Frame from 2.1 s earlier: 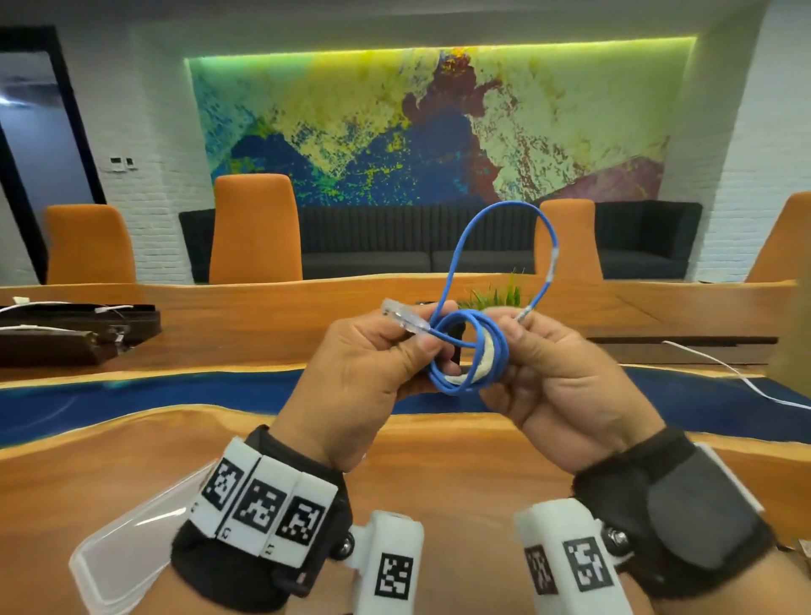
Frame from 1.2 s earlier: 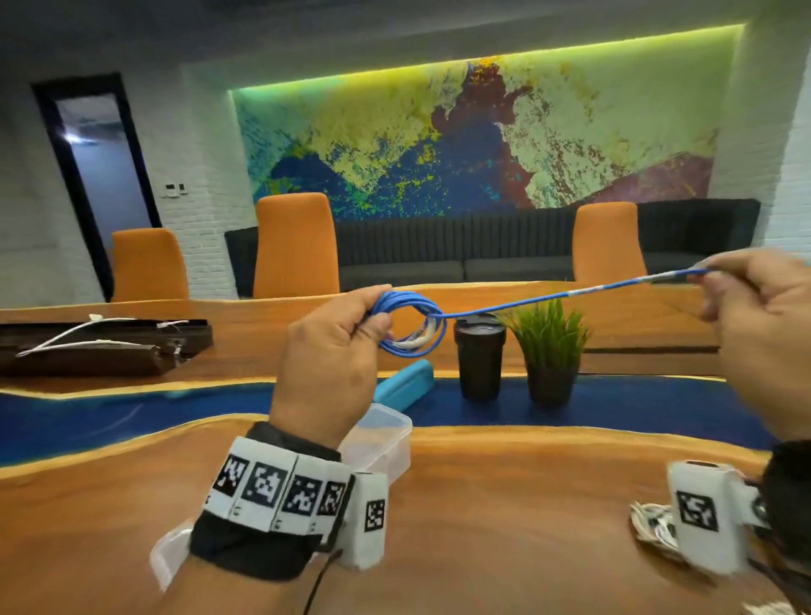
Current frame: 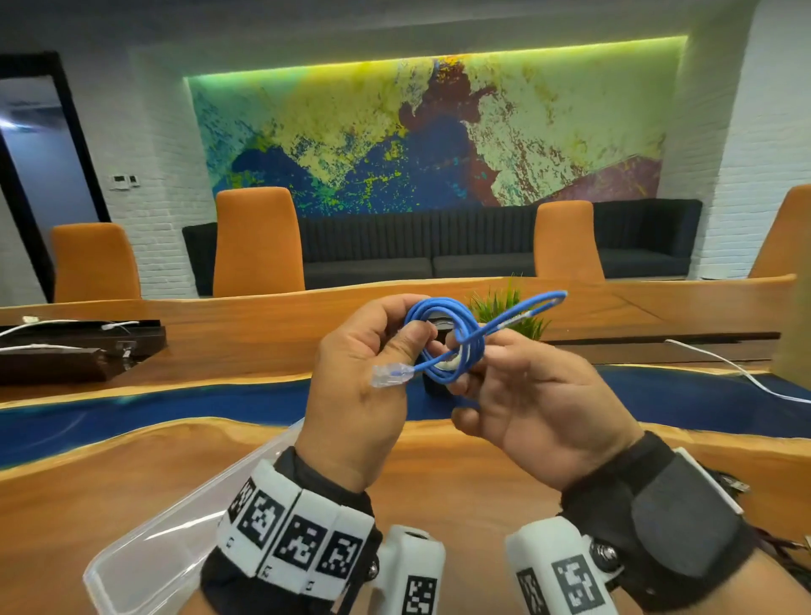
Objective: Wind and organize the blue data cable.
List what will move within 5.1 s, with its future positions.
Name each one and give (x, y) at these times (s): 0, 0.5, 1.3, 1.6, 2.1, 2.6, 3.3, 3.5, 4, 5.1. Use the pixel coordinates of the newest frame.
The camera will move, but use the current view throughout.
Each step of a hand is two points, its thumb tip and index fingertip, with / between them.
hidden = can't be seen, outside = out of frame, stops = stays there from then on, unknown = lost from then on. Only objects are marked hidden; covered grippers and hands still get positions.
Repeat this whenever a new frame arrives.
blue network cable: (444, 339) (332, 263) (482, 400) (437, 353) (449, 365) (462, 377) (446, 401) (461, 417) (472, 410) (458, 385)
left hand: (422, 323)/(441, 307) (308, 264)/(321, 240) (469, 368)/(496, 370) (418, 323)/(442, 314) (430, 327)/(440, 307) (443, 337)/(451, 322) (440, 355)/(443, 362) (453, 374)/(457, 370) (456, 368)/(467, 359) (449, 378)/(466, 341)
right hand: (481, 354)/(450, 337) (443, 402)/(427, 390) (532, 302)/(518, 299) (508, 374)/(496, 366) (452, 355)/(448, 339) (469, 351)/(465, 352) (494, 343)/(508, 376) (506, 336)/(495, 340) (478, 353)/(463, 367) (491, 349)/(486, 364)

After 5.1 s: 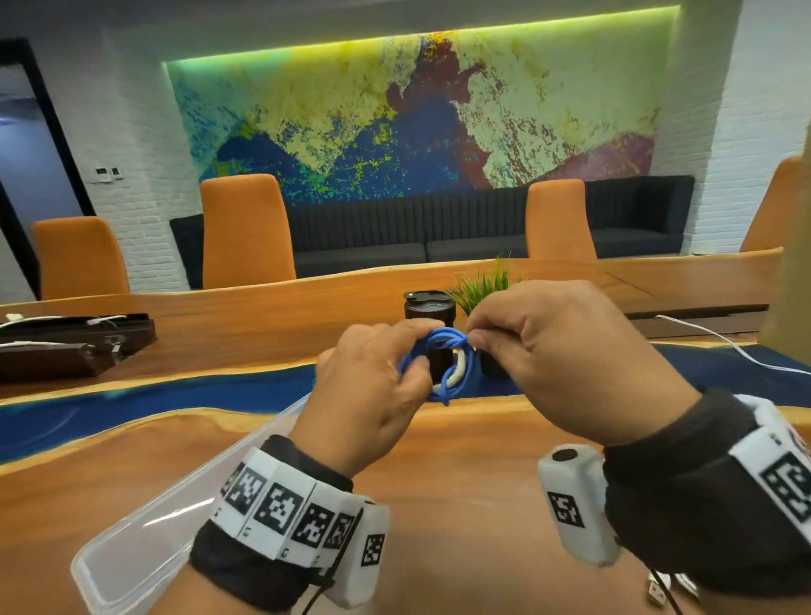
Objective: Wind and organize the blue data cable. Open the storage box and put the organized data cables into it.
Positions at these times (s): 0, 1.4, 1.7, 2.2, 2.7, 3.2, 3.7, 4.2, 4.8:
blue network cable: (441, 364) (601, 415) (605, 445) (619, 482) stops
clear plastic storage box: (184, 520) (184, 520) (184, 520) (238, 546) outside outside outside outside outside
left hand: (432, 358)/(449, 319) (486, 379)/(493, 358) (477, 386)/(481, 374) (281, 501)/(263, 470) (401, 540)/(445, 467) (325, 541)/(338, 533) (313, 552)/(330, 559) (298, 545)/(308, 545) (299, 417)/(296, 421)
right hand: (472, 325)/(468, 342) (607, 398)/(591, 389) (614, 429)/(607, 419) (533, 393)/(538, 391) (515, 575)/(476, 485) (545, 540)/(529, 530) (557, 574)/(550, 558) (537, 570)/(527, 502) (532, 517)/(522, 536)

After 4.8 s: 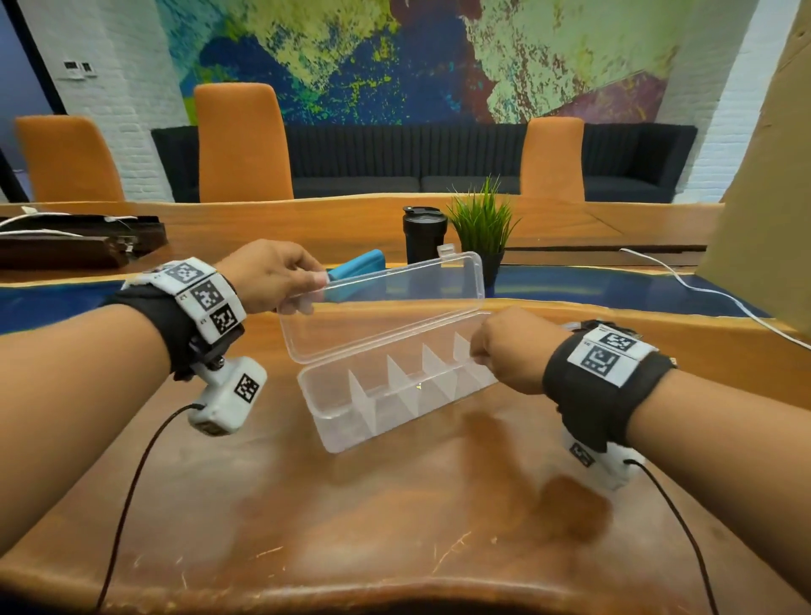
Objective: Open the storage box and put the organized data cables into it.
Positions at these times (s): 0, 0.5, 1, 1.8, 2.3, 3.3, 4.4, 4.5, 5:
blue network cable: (550, 331) (550, 331) (550, 331) (544, 312) (375, 346) (366, 372) stops
clear plastic storage box: (403, 383) (415, 373) (415, 356) (411, 353) (374, 365) (414, 363) (410, 360) stops
coiled white USB cable: (593, 394) (593, 394) (593, 394) (593, 394) (593, 394) (593, 394) (451, 296) (417, 315) (403, 364)
left hand: (326, 277)/(322, 282) (314, 332)/(321, 340) (314, 334)/(336, 328) (310, 323)/(338, 325) stops
right hand: (488, 353)/(479, 366) (495, 327)/(482, 329) (501, 289)/(484, 288) (540, 322)/(556, 324) (395, 360)/(380, 353) (517, 257)/(515, 259) (471, 291)/(466, 302) (432, 308)/(429, 318) (466, 292)/(464, 298)

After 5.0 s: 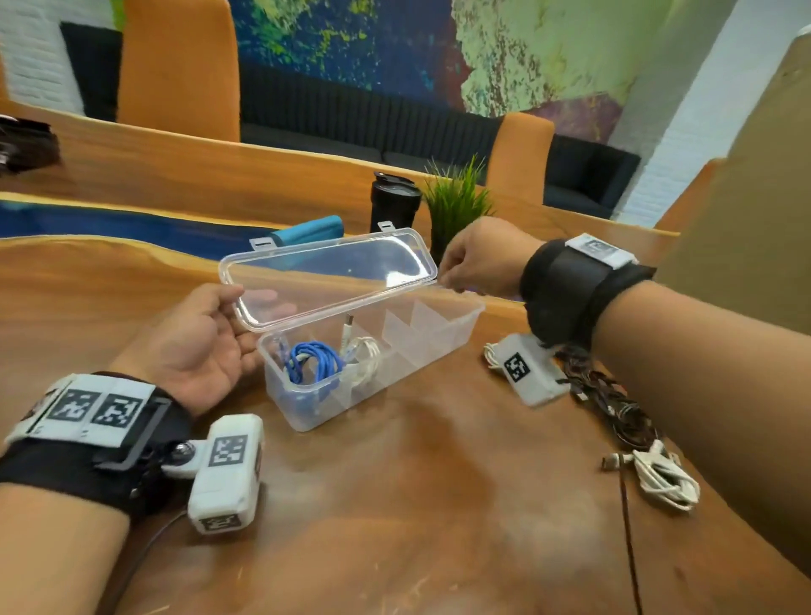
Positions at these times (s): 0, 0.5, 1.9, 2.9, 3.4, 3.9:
clear plastic storage box: (374, 355) (374, 356) (369, 355) (355, 364) (347, 358) (341, 354)
thin white coiled cable: (515, 365) (511, 364) (283, 376) stops
cream coiled cable: (492, 356) (492, 356) (494, 358) (380, 335) (388, 336) (388, 336)
coiled black cable: (631, 427) (631, 427) (631, 427) (631, 427) (631, 427) (608, 376)
right hand: (443, 281)/(440, 287) (517, 379)/(518, 366) (502, 371)/(508, 360) (376, 318)/(392, 316) (645, 361)/(626, 364) (615, 367)/(620, 354)

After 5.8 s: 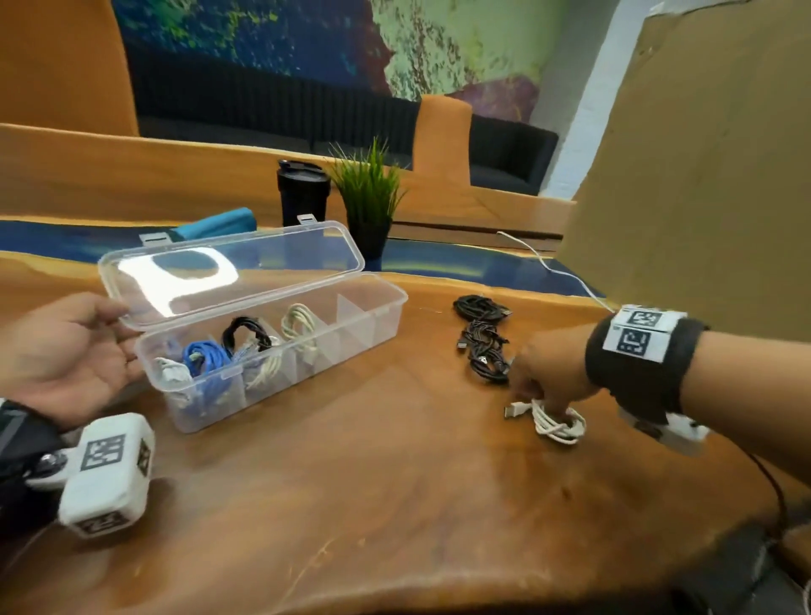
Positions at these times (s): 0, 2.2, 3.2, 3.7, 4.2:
clear plastic storage box: (272, 353) hidden (271, 352) (262, 359) (257, 364)
larger white coiled USB cable: (556, 422) (290, 340) stops
coiled black cable: (490, 365) (485, 379) (335, 319) stops
right hand: (554, 412)/(543, 405) (476, 369)/(487, 364) (402, 241)/(402, 248) (477, 324)/(498, 328) (465, 340)/(478, 334)

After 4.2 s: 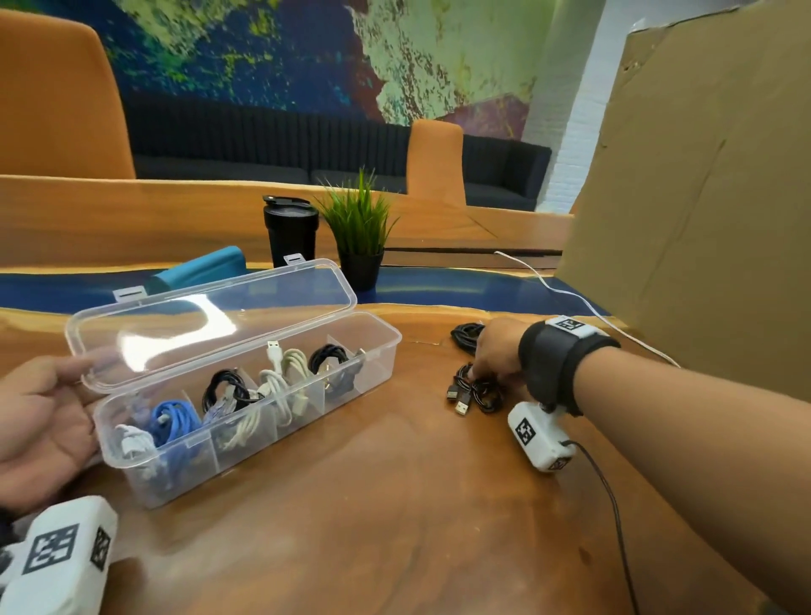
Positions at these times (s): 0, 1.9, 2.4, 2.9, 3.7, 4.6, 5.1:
black braided coiled cable: (479, 387) (335, 352) stops
thick black coiled cable: (468, 336) (470, 349) (370, 310) (359, 339) (364, 342) stops
small black coiled USB cable: (466, 398) (466, 398) (466, 398) (467, 403) (468, 410) (369, 341) (384, 347)
left hand: (80, 377)/(101, 364) (71, 371)/(112, 360) (95, 361)/(143, 352) (95, 360)/(144, 351) (94, 359)/(139, 351) (99, 359)/(145, 350) (98, 355)/(126, 331)
right hand: (465, 375)/(479, 368) (475, 348)/(488, 342) (380, 293)/(382, 287) (366, 338)/(363, 325) (451, 415)/(465, 398) (361, 334)/(357, 328) (409, 342)/(380, 329)

